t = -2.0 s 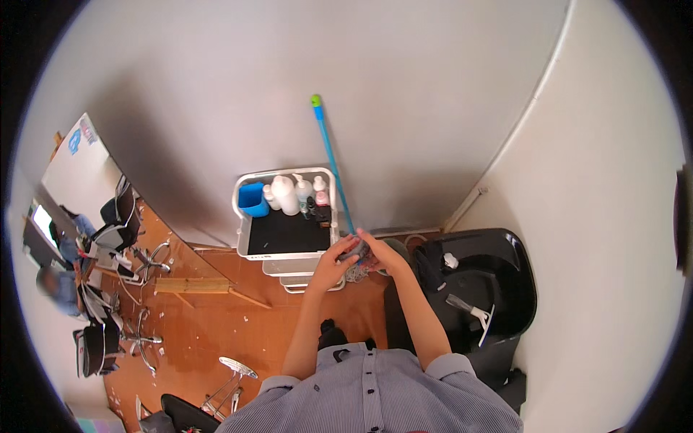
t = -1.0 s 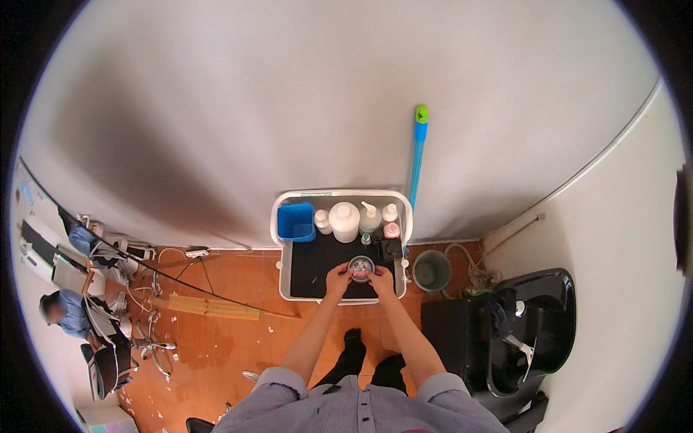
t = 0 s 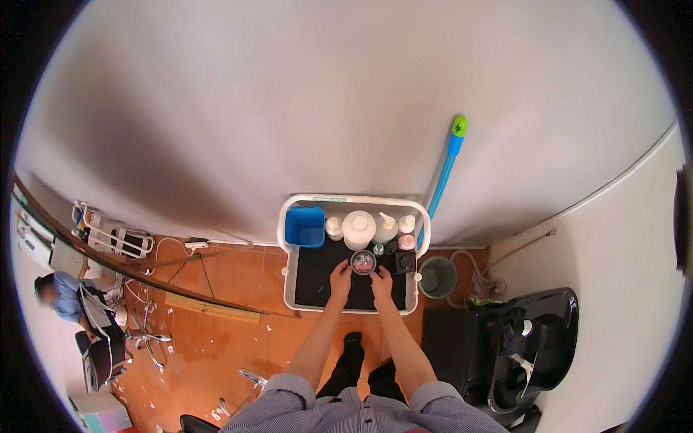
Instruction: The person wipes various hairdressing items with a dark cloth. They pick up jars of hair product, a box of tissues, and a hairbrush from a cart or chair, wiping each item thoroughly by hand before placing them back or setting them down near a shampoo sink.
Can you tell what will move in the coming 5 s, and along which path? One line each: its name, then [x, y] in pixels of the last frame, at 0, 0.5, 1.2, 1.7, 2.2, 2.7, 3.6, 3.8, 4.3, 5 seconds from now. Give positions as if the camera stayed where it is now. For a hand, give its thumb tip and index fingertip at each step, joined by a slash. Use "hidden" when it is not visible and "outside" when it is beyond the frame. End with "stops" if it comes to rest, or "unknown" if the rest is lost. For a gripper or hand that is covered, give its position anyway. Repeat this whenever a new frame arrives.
left hand: [351, 266]/[348, 259] [343, 318]/[348, 312] outside outside outside outside outside outside outside outside
right hand: [369, 271]/[379, 264] [367, 311]/[362, 305] [260, 432]/[257, 432] outside outside outside outside outside outside outside

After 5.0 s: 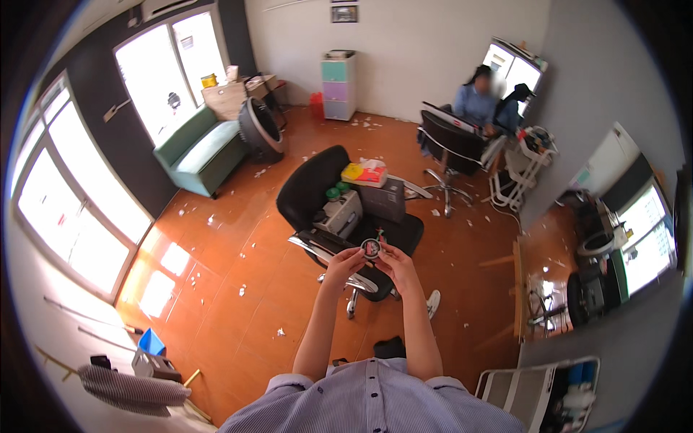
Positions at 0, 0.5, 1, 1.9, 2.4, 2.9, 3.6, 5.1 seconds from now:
small round tin with pink label: [371, 249] [480, 311] [551, 423] outside outside hidden hidden hidden
left hand: [360, 251]/[364, 249] [468, 305]/[470, 304] [545, 413]/[544, 412] outside outside unknown
right hand: [382, 253]/[380, 244] [488, 320]/[489, 309] [547, 430]/[550, 422] outside outside unknown

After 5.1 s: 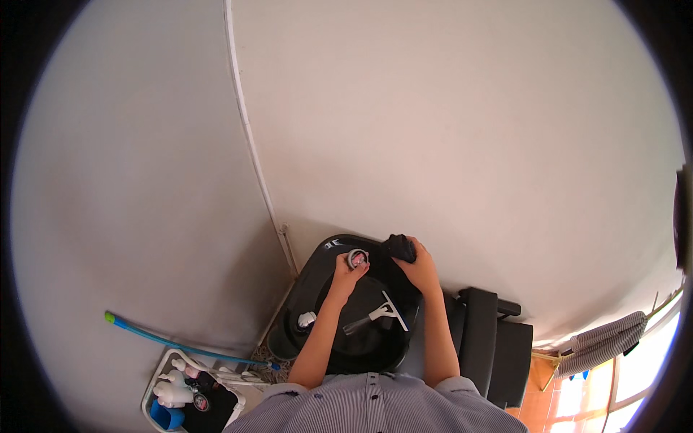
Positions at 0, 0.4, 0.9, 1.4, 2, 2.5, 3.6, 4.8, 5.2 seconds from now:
small round tin with pink label: [357, 259] [360, 264] [360, 264] [357, 262] [357, 269] [364, 252] hidden [334, 278] [316, 301]
dark cloth: [401, 249] [375, 251] [375, 251] [379, 262] [374, 260] [386, 251] [360, 272] [368, 276] [317, 294]
left hand: [363, 261]/[362, 254] [369, 267]/[367, 259] [364, 271]/[363, 257] [363, 264]/[360, 258] [363, 269]/[357, 260] [371, 252]/[360, 247] [347, 256]/[364, 246] [320, 268]/[337, 267] [299, 277]/[320, 270]
right hand: [397, 260]/[403, 238] [376, 264]/[377, 238] [376, 262]/[382, 242] [375, 261]/[383, 248] [371, 270]/[376, 250] [379, 260]/[390, 246] [366, 282]/[359, 257] [371, 287]/[363, 263] [333, 294]/[319, 277]

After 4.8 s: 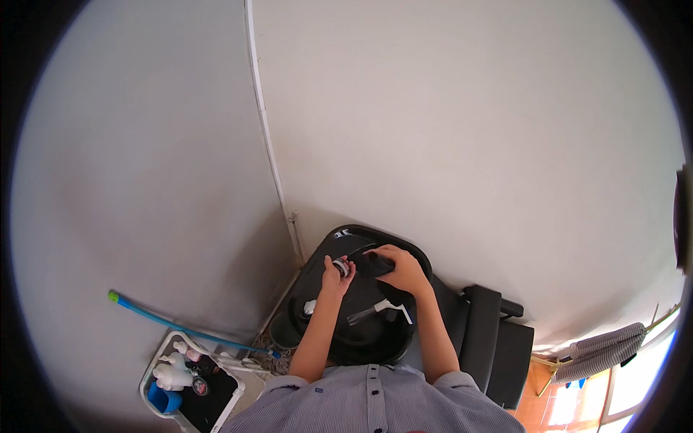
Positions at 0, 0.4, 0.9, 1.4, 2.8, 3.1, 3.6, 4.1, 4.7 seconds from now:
small round tin with pink label: [341, 266] [321, 288] [296, 316] [272, 341] [202, 391] [204, 388] [197, 389] stops
dark cloth: [376, 264] [324, 280] [288, 307] [290, 315] [299, 329] [299, 329] [299, 329] [299, 329] hidden
left hand: [327, 256]/[344, 256] [306, 263]/[327, 258] [269, 297]/[291, 289] [257, 338]/[271, 332] [198, 404]/[205, 397] [200, 398]/[207, 392] [203, 409]/[205, 403] outside unknown
right hand: [378, 276]/[371, 252] [340, 281]/[327, 264] [301, 314]/[289, 297] [296, 327]/[297, 302] [210, 396]/[197, 386] [213, 391]/[199, 381] [210, 394]/[201, 385] outside/[222, 430] outside

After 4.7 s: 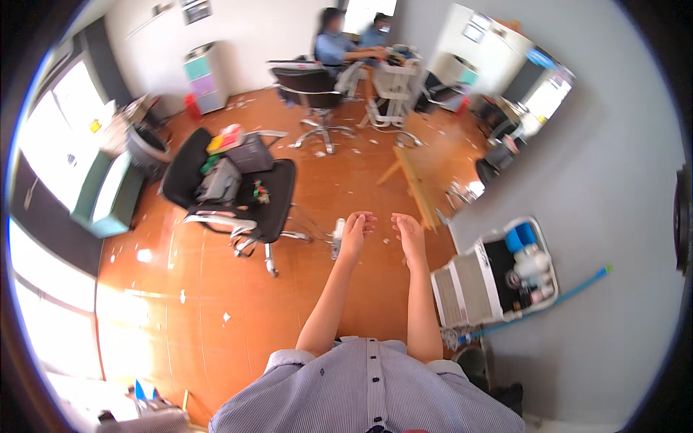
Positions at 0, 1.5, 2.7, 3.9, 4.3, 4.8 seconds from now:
green-lidded jar: hidden [205, 170] [205, 165] [298, 196] [441, 250] [525, 353]
left hand: [362, 215]/[370, 214] [204, 186]/[206, 184] [203, 171]/[203, 177] [290, 200]/[292, 196] [432, 244]/[436, 239] [523, 339]/[523, 350]
right hand: [399, 217]/[394, 216] [218, 170]/[217, 174] [212, 163]/[214, 166] [310, 201]/[309, 203] [450, 259]/[443, 259] [524, 362]/[519, 358]

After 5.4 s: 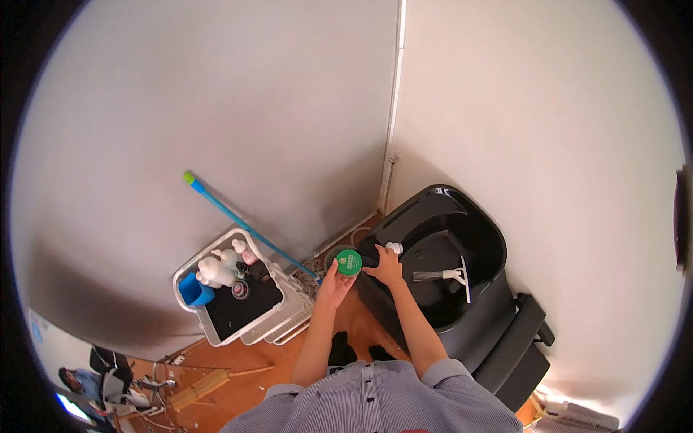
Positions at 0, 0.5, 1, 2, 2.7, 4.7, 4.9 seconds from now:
green-lidded jar: [348, 263] [349, 246] [431, 241] [497, 226] [488, 222] [489, 221] [480, 212]
dark cloth: [369, 252] [383, 247] [456, 250] [478, 238] [522, 247] [506, 222] [497, 221]
left hand: [334, 259]/[346, 258] [335, 240]/[347, 243] [421, 224]/[436, 230] [482, 214]/[495, 219] [492, 225]/[488, 218] [486, 220]/[489, 220] [479, 211]/[485, 212]
right hand: [364, 271]/[378, 244] [381, 257]/[396, 236] [447, 256]/[464, 235] [482, 251]/[486, 231] [531, 242]/[522, 237] [500, 226]/[504, 222] [491, 224]/[502, 218]

